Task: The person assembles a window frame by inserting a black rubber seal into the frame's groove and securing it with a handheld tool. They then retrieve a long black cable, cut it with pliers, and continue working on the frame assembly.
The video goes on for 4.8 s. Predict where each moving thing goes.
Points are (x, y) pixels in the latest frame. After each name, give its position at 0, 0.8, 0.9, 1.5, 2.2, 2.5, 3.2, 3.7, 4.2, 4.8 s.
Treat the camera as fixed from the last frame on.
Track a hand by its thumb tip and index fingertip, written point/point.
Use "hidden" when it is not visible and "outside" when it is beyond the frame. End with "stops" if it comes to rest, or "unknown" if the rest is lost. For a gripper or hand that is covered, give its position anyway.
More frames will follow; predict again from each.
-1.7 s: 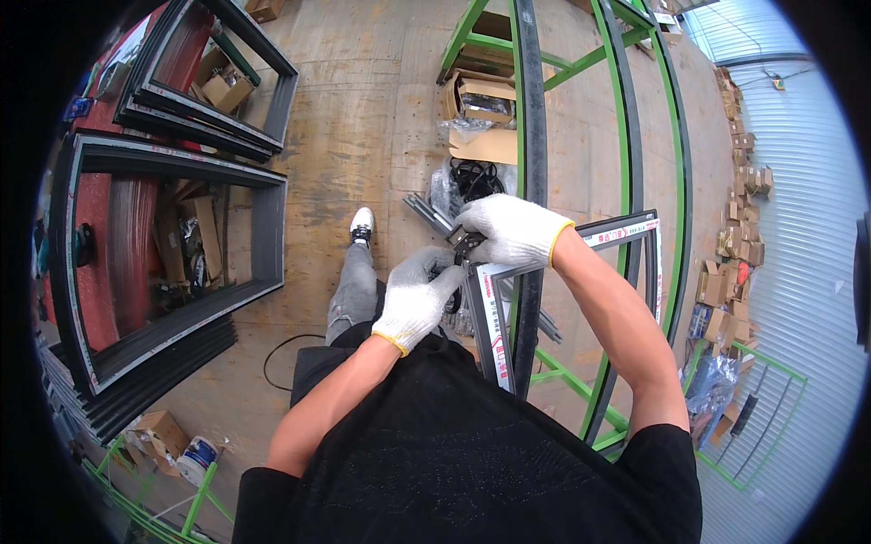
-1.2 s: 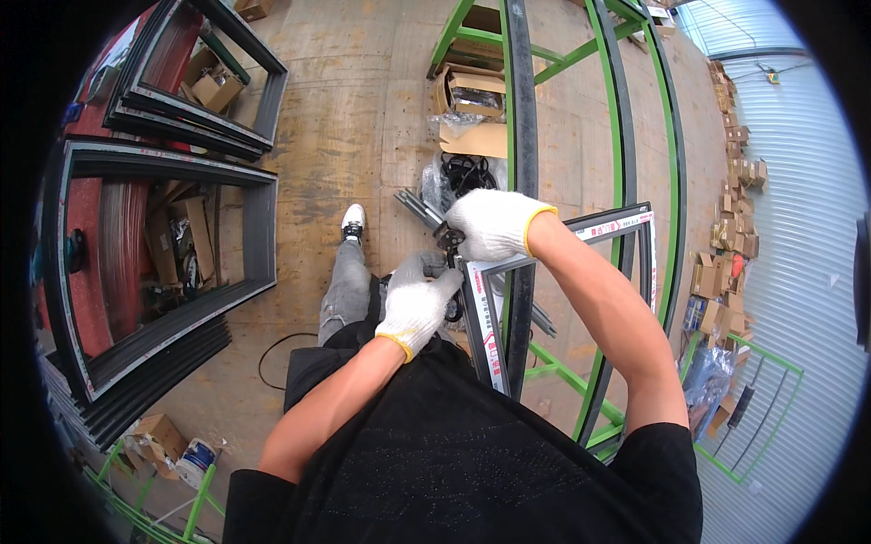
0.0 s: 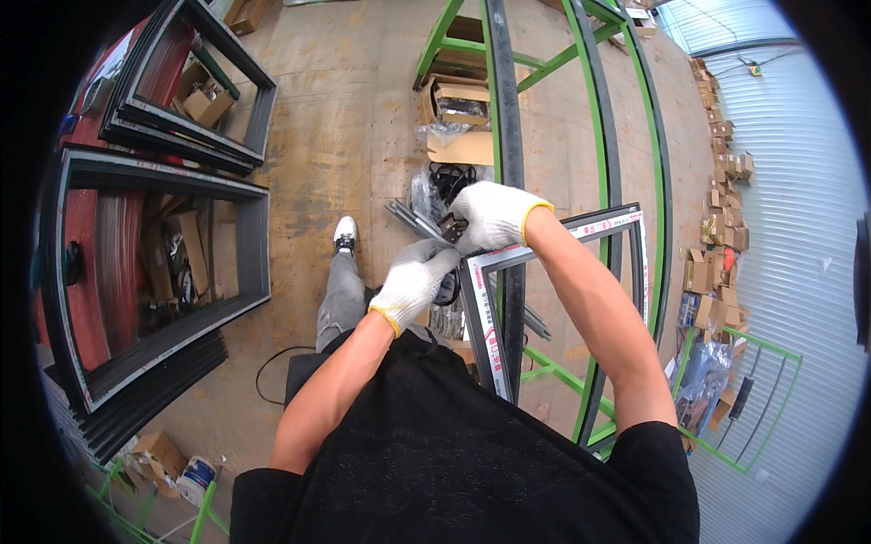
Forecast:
window frame with white printed tape: (561, 313) (560, 319) (559, 320) (564, 337) (558, 352) (553, 358) (543, 371) (512, 333) (511, 325) (527, 356)
yellow-and-black cutting pliers: (455, 228) (457, 241) (456, 241) (461, 231) (425, 362) (367, 343) (395, 316) (421, 413) (421, 410) (416, 422)
long black rubber seal strip: (452, 272) (434, 284) (433, 284) (423, 265) (428, 304) (429, 298) (407, 316) (440, 416) (443, 435) (437, 441)
left hand: (452, 253)/(452, 254) (447, 264)/(437, 254) (447, 265)/(435, 256) (440, 243)/(430, 252) (447, 257)/(439, 257) (453, 253)/(445, 255) (398, 276)/(400, 275) (365, 189)/(373, 187) (393, 126)/(399, 130) (545, 158)/(562, 162)
right hand: (468, 243)/(471, 226) (475, 252)/(472, 238) (476, 252)/(472, 238) (471, 248)/(473, 227) (407, 344)/(419, 330) (356, 321)/(367, 317) (405, 293)/(407, 292) (441, 406)/(447, 410) (446, 414)/(447, 415) (441, 414)/(434, 409)

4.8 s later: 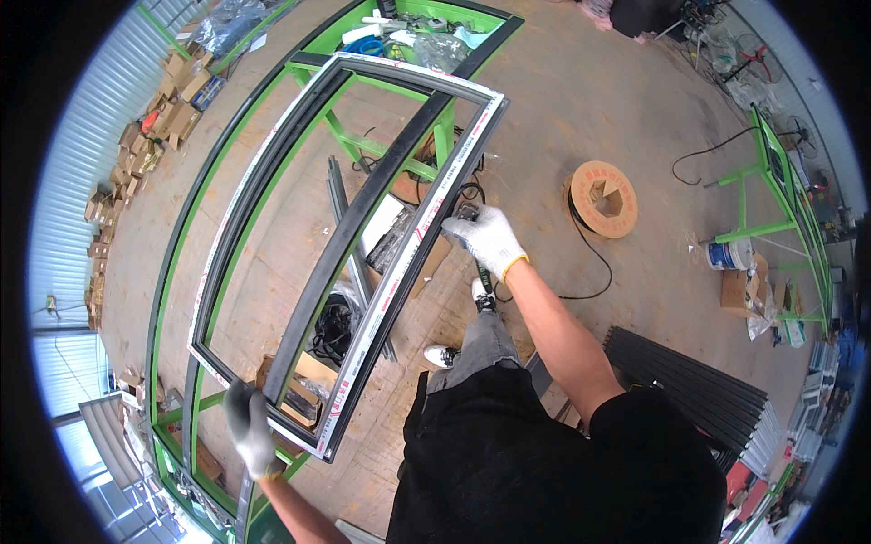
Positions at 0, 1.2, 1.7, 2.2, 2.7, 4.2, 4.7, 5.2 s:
window frame with white printed tape: (333, 238) (354, 203) (350, 204) (350, 200) (344, 212) (341, 178) (339, 175) (337, 185)
yellow-and-black cutting pliers: (472, 231) (486, 215) (506, 159) (519, 150) (498, 174) (481, 250) (503, 245) (495, 275)
long black rubber seal strip: (470, 197) (489, 179) (501, 140) (507, 133) (502, 138) (446, 320) (428, 329) (426, 314)
left hand: (254, 396)/(243, 381) (416, 274)/(398, 263) (417, 275)/(401, 262) (415, 279)/(401, 268) (416, 277)/(400, 267) (402, 318)/(420, 322) (361, 340)/(380, 329) (421, 337)/(417, 327)
right hand: (444, 226)/(449, 228) (464, 207)/(467, 214) (484, 152)/(487, 152) (502, 129)/(507, 135) (476, 169)/(476, 165) (474, 273)/(457, 261) (494, 268)/(464, 267) (503, 299)/(474, 299)

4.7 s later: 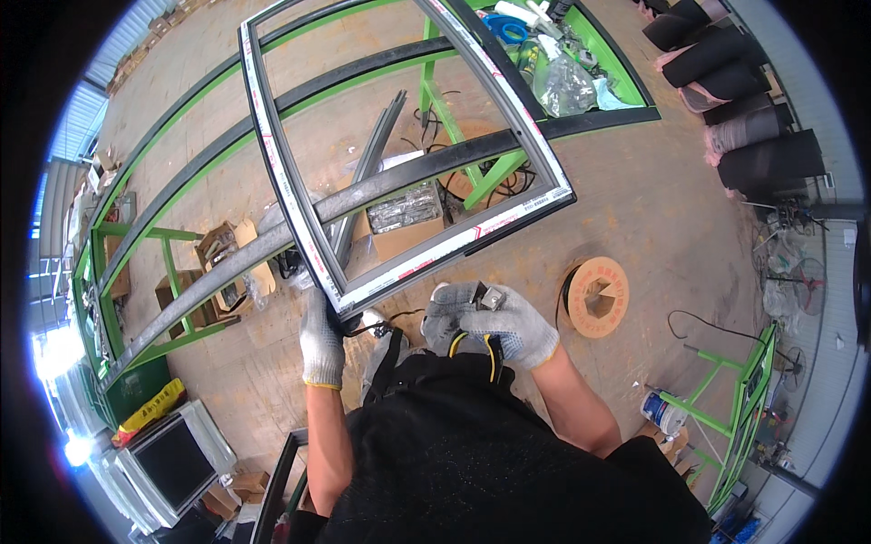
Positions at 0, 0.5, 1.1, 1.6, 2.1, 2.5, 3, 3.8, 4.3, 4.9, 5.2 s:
window frame with white printed tape: (395, 129) (373, 140) stops
yellow-and-black cutting pliers: (487, 307) (462, 322) (443, 346) (454, 341) (430, 322) (391, 319) (390, 319) (389, 322) (389, 286) (323, 313) (342, 316)
long black rubber seal strip: (374, 324) (380, 317) (370, 323) (370, 323) (363, 325) (357, 323) (357, 320) (356, 314) (365, 322) stops
left hand: (311, 288)/(333, 288) (362, 335)/(364, 322) (427, 358)/(429, 347) (344, 327)/(340, 315) (371, 333)/(379, 322) (364, 334)/(364, 320) (361, 335)/(357, 322) (357, 326)/(362, 318) (369, 339)/(370, 328) (371, 327)/(377, 322) (371, 322)/(374, 317)
right hand: (465, 323)/(441, 299) (454, 346)/(430, 327) (436, 347)/(414, 289) (437, 362)/(433, 333) (447, 348)/(437, 322) (418, 322)/(396, 307) (406, 322)/(389, 310) (404, 336)/(406, 330) (410, 311)/(394, 287) (329, 302)/(321, 304) (353, 308)/(343, 307)

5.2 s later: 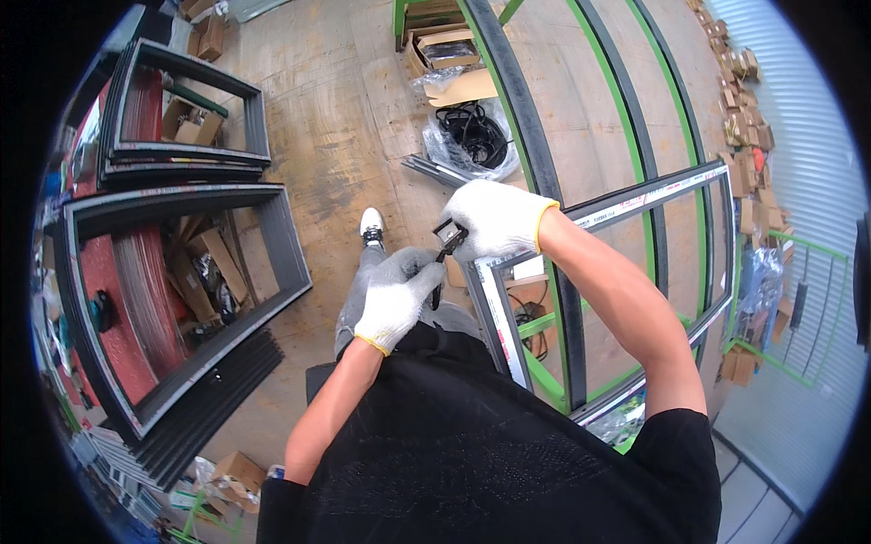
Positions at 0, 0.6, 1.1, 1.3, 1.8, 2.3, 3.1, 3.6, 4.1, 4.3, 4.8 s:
window frame with white printed tape: (619, 292) (619, 292) (619, 292) (619, 292) (619, 292) (619, 292) (619, 292) (623, 313) (611, 317) stops
yellow-and-black cutting pliers: (450, 234) (456, 230) (450, 230) (452, 229) (454, 227) (491, 215) (507, 200) (500, 373) (424, 297) (437, 300) (486, 391)
long black rubber seal strip: (441, 258) (464, 263) (464, 263) (463, 255) (460, 264) (462, 262) (448, 251) (441, 279) (442, 290) (447, 301) (496, 399)
left hand: (441, 268)/(439, 264) (467, 271)/(456, 277) (462, 260)/(458, 267) (462, 258)/(456, 261) (460, 257)/(460, 258) (465, 243)/(461, 239) (459, 211)/(451, 219) (442, 259)/(446, 253) (442, 261)/(444, 260) (438, 259)/(438, 256) (436, 256)/(437, 252)
right hand: (463, 253)/(458, 234) (480, 244)/(477, 224) (473, 244)/(472, 227) (474, 246)/(470, 227) (474, 237)/(474, 223) (511, 228)/(505, 212) (513, 223)/(515, 196) (478, 364)/(486, 352) (440, 276)/(435, 273) (452, 274)/(450, 275) (495, 375)/(497, 383)

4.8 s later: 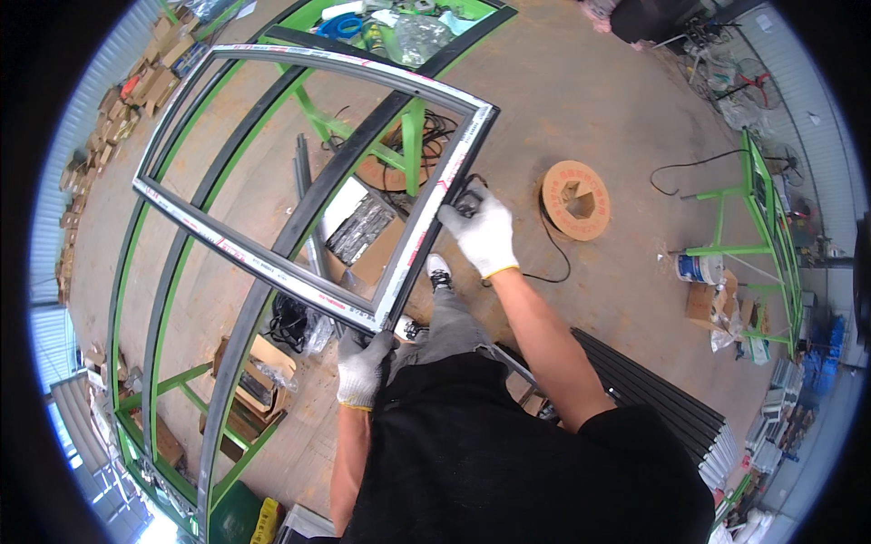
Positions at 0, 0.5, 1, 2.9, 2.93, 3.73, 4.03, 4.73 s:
window frame with white printed tape: (313, 170) (311, 168) (315, 167) (326, 169) (326, 169) (326, 169) (327, 162) (321, 152)
yellow-and-black cutting pliers: (467, 207) (461, 227) (490, 280) (469, 214) (470, 214) (468, 220) (497, 254) (471, 239)
long black rubber seal strip: (470, 188) (459, 204) (456, 231) (450, 226) (451, 226) (448, 226) (469, 247) (518, 228)
left hand: (386, 333)/(384, 330) (385, 334)/(381, 330) (373, 359)/(369, 334) (429, 225)/(434, 212) (429, 225)/(434, 212) (427, 221)/(435, 203) (426, 230)/(443, 211) (449, 182)/(417, 160)
right hand: (446, 211)/(453, 201) (440, 213)/(442, 206) (470, 274)/(461, 269) (499, 215)/(472, 205) (499, 214)/(471, 205) (485, 230)/(469, 227) (514, 257)/(487, 253) (443, 244)/(452, 244)

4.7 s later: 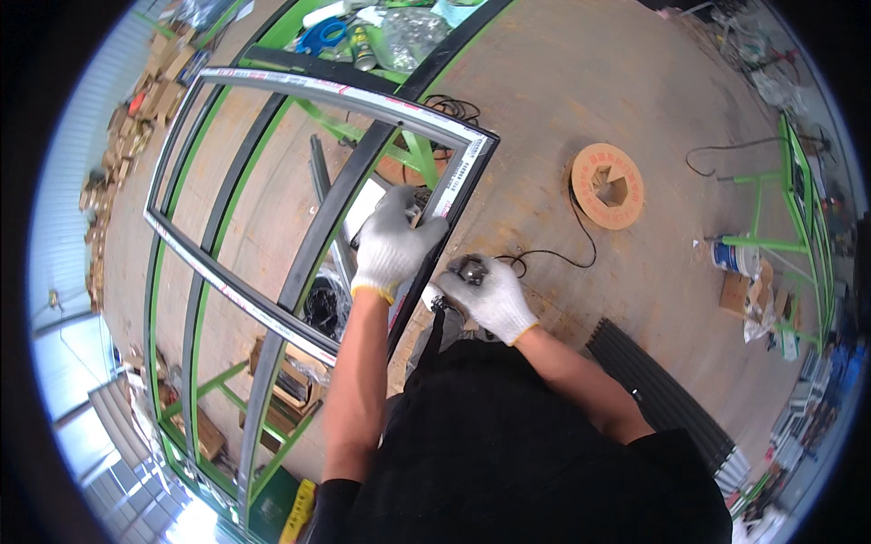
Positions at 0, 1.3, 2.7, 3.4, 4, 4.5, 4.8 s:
window frame with white printed tape: (306, 197) (299, 213) (251, 201) hidden hidden hidden hidden
yellow-and-black cutting pliers: (471, 272) (468, 256) (793, 232) (634, 311) (556, 347) (576, 338) (692, 250)
long black rubber seal strip: (524, 256) (531, 274) (642, 329) (609, 272) (533, 312) (545, 307) (637, 269)
left hand: (441, 219)/(408, 190) (465, 216)/(439, 209) (336, 232)/(309, 225) (554, 198)/(551, 187) (534, 212)/(531, 194) (545, 229)/(537, 215) (537, 234)/(526, 221)
right hand: (439, 282)/(453, 276) (439, 260)/(445, 256) (801, 214)/(799, 213) (628, 290)/(627, 298) (561, 339)/(559, 344) (583, 331)/(581, 333) (698, 242)/(697, 240)

